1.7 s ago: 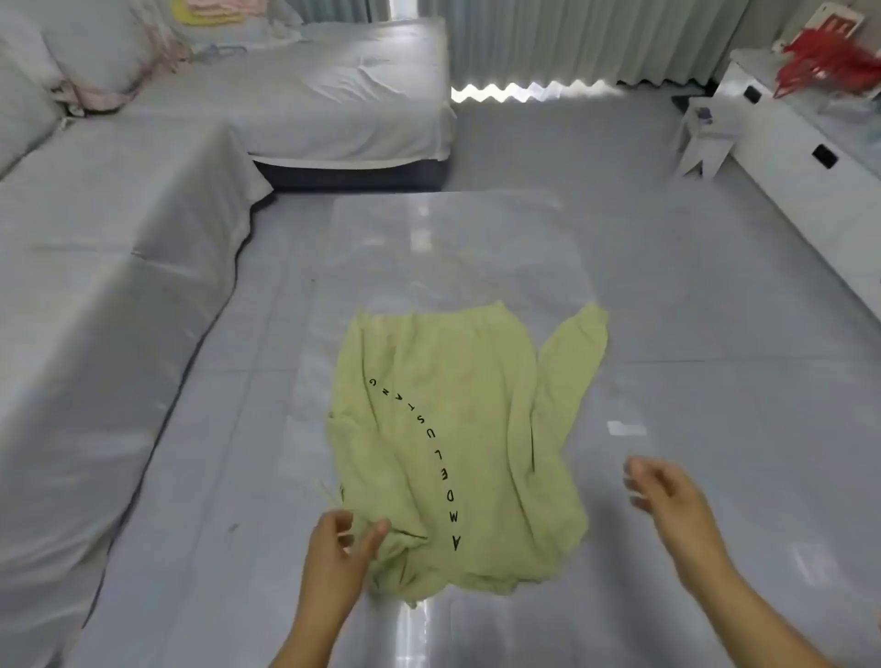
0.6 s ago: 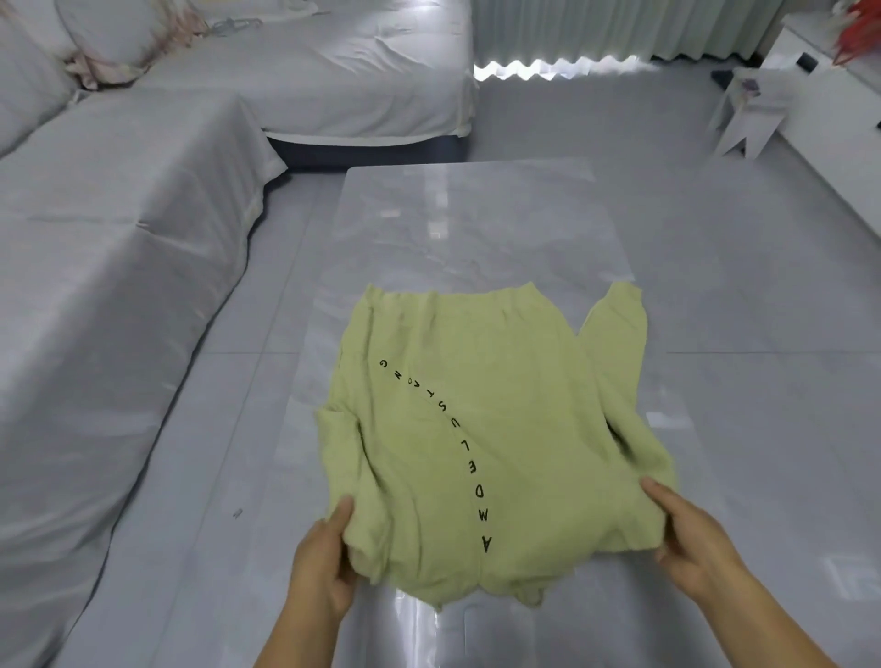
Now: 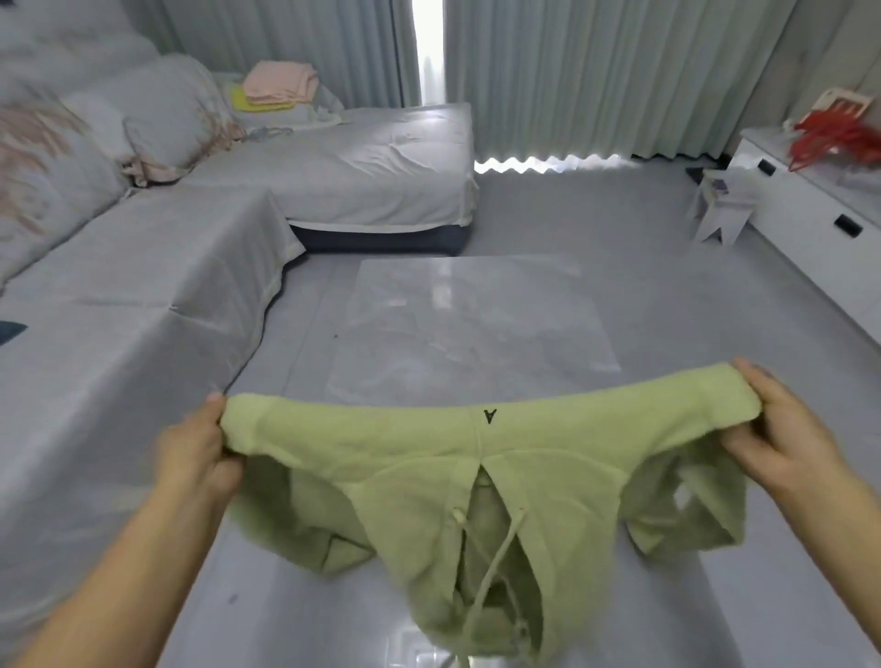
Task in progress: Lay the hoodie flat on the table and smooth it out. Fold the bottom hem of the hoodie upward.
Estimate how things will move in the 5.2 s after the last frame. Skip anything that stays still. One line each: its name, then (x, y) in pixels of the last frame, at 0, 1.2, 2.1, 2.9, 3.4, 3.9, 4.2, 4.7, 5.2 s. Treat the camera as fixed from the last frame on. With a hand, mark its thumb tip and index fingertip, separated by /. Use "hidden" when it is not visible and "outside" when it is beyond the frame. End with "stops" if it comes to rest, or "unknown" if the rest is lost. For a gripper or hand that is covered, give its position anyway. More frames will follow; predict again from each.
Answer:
light green hoodie: (489, 468) (478, 469) (477, 424) (476, 503) (483, 539) (483, 582) (483, 593) (483, 606) (482, 634)
left hand: (206, 392)/(236, 395) (328, 537)/(341, 535) (415, 475)/(410, 468) (428, 624)/(426, 654) outside outside outside outside outside
right hand: (728, 358)/(733, 368) (635, 521)/(629, 519) (544, 474)/(546, 468) (575, 620)/(562, 640) outside outside outside outside outside

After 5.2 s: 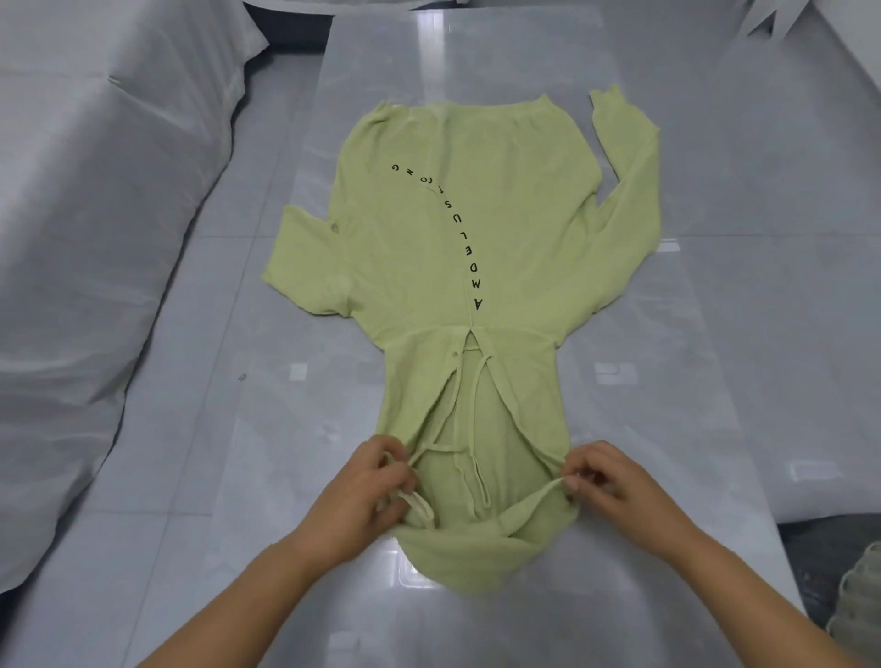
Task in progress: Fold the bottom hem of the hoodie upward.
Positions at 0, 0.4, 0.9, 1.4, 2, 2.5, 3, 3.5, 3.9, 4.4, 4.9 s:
left hand: (402, 500)/(411, 493) (386, 489)/(403, 469) (410, 485)/(387, 471) (398, 478)/(389, 473) (411, 460)/(401, 447) (398, 441)/(394, 443) (385, 433)/(393, 436) (382, 428)/(390, 448) (421, 456)/(414, 430) (480, 529)/(456, 461) (414, 438)/(421, 432)
right hand: (561, 481)/(561, 479) (543, 495)/(539, 488) (500, 465)/(497, 473) (547, 483)/(554, 476) (562, 454)/(558, 445) (573, 433)/(555, 445) (499, 440)/(502, 419) (546, 433)/(550, 442) (516, 435)/(517, 417) (491, 485)/(507, 436) (443, 457)/(449, 427)

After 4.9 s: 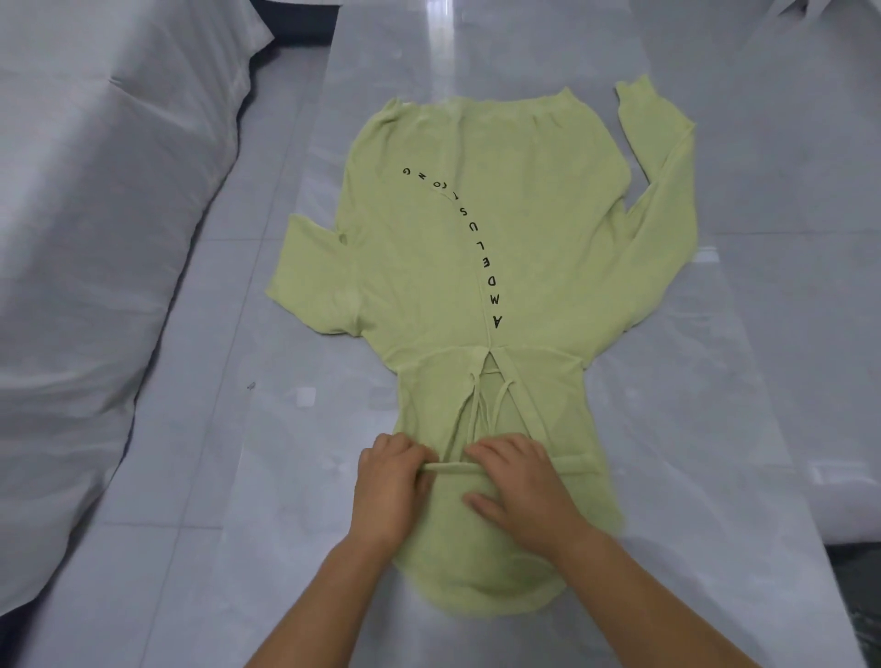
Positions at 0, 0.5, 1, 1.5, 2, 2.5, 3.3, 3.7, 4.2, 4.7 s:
left hand: (431, 473)/(438, 465) (466, 536)/(470, 511) (426, 522)/(396, 487) (452, 530)/(474, 486) (541, 537)/(518, 496) (522, 490)/(525, 468) (504, 511)/(487, 460) (514, 555)/(484, 493) (399, 442)/(377, 440) (471, 508)/(467, 493)
right hand: (462, 497)/(468, 461) (477, 610)/(494, 612) (476, 548)/(465, 493) (597, 451)/(591, 466) (541, 479)/(568, 481) (649, 453)/(661, 455) (509, 508)/(504, 462) (510, 519)/(503, 470) (417, 555)/(430, 487) (502, 490)/(496, 439)

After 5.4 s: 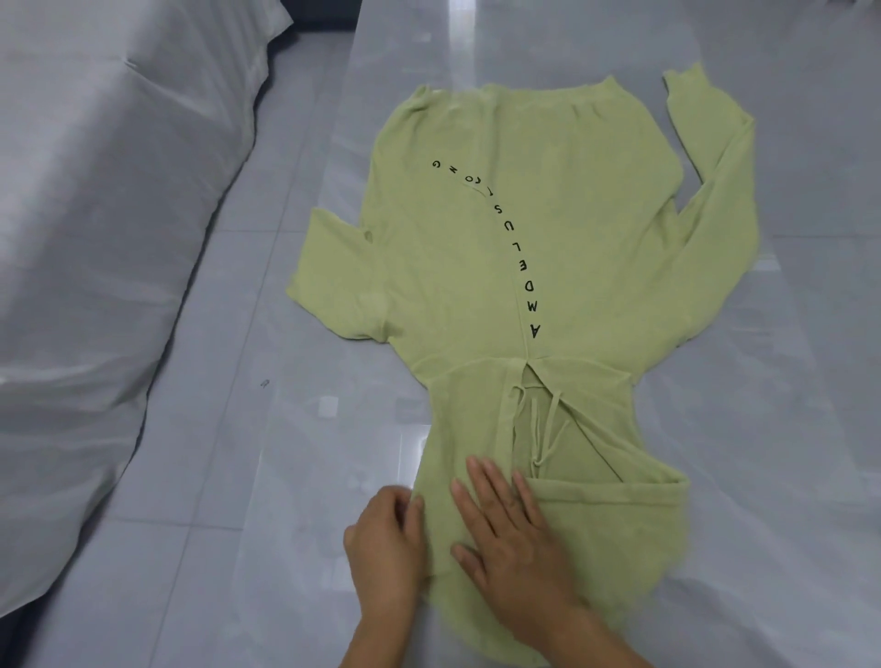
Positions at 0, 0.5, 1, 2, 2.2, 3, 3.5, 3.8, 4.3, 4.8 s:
left hand: (414, 500)/(421, 511) (435, 393)/(426, 402) (465, 424)/(458, 386) (569, 473)/(560, 478) (592, 471)/(573, 453) (603, 445)/(601, 412) (638, 467)/(617, 430) (591, 505)/(575, 446) (548, 550)/(517, 484) (561, 576)/(534, 505)
right hand: (453, 537)/(456, 482) (435, 550)/(427, 501) (431, 566)/(420, 509) (614, 531)/(611, 534) (612, 539)/(597, 527) (632, 531)/(634, 523) (654, 550)/(660, 576) (658, 587)/(640, 557) (547, 518)/(554, 464) (549, 517)/(549, 470)

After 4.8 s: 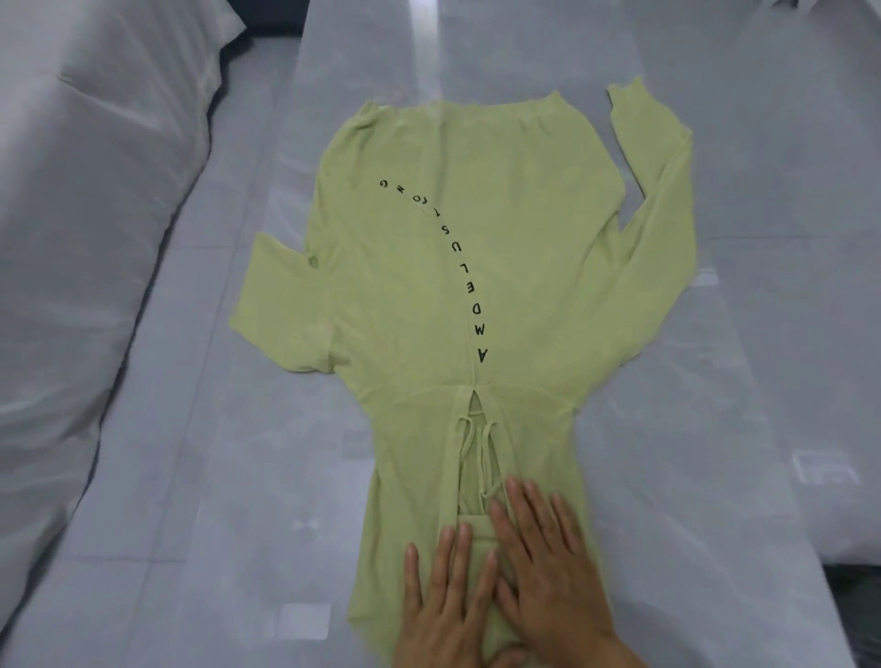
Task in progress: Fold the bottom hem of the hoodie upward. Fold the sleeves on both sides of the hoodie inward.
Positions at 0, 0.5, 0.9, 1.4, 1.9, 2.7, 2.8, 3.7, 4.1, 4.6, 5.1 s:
light green hoodie: (476, 354) (477, 356) (477, 354) (478, 359) (476, 358) (475, 363) (475, 364) (467, 339) (467, 318) (463, 257) (467, 259)
left hand: (507, 609)/(482, 537) (485, 651)/(479, 583) (446, 641)/(468, 614) (394, 615)/(424, 587) (395, 626)/(423, 599) (362, 605)/(418, 567) (376, 586)/(423, 565) (382, 429)/(397, 437) (379, 411)/(389, 405) (385, 238)/(394, 234) (407, 241)/(403, 249)
right hand: (494, 550)/(497, 499) (492, 563)/(495, 500) (507, 599)/(495, 528) (554, 623)/(521, 567) (561, 609)/(521, 564) (557, 606)/(530, 559) (558, 625)/(530, 563) (559, 422)/(545, 438) (554, 406)/(558, 410) (546, 230)/(550, 230) (536, 226)/(535, 248)

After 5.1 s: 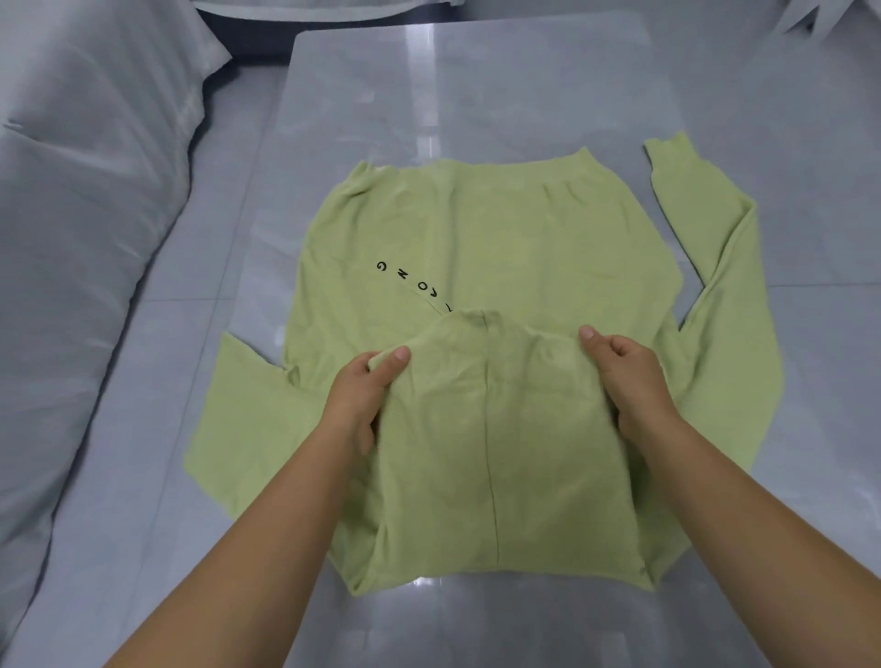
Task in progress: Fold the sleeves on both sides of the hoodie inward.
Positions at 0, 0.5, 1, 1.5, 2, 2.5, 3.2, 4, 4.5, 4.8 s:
light green hoodie: (489, 372) (490, 373) (485, 372) (485, 370) (481, 372) (485, 369) (485, 368) (511, 355) (539, 351) (543, 348)
left hand: (412, 350)/(407, 355) (411, 330)/(401, 322) (492, 368)/(471, 329) (487, 362)/(460, 334) (446, 357)/(417, 313) (399, 336)/(363, 291) (555, 431)/(536, 384) (670, 446)/(629, 410) (719, 446)/(679, 398) (718, 450)/(677, 398)
right hand: (576, 328)/(574, 352) (551, 323)/(559, 332) (491, 345)/(494, 318) (523, 334)/(529, 312) (553, 328)/(553, 299) (728, 337)/(741, 338) outside (834, 327)/(833, 321) outside outside

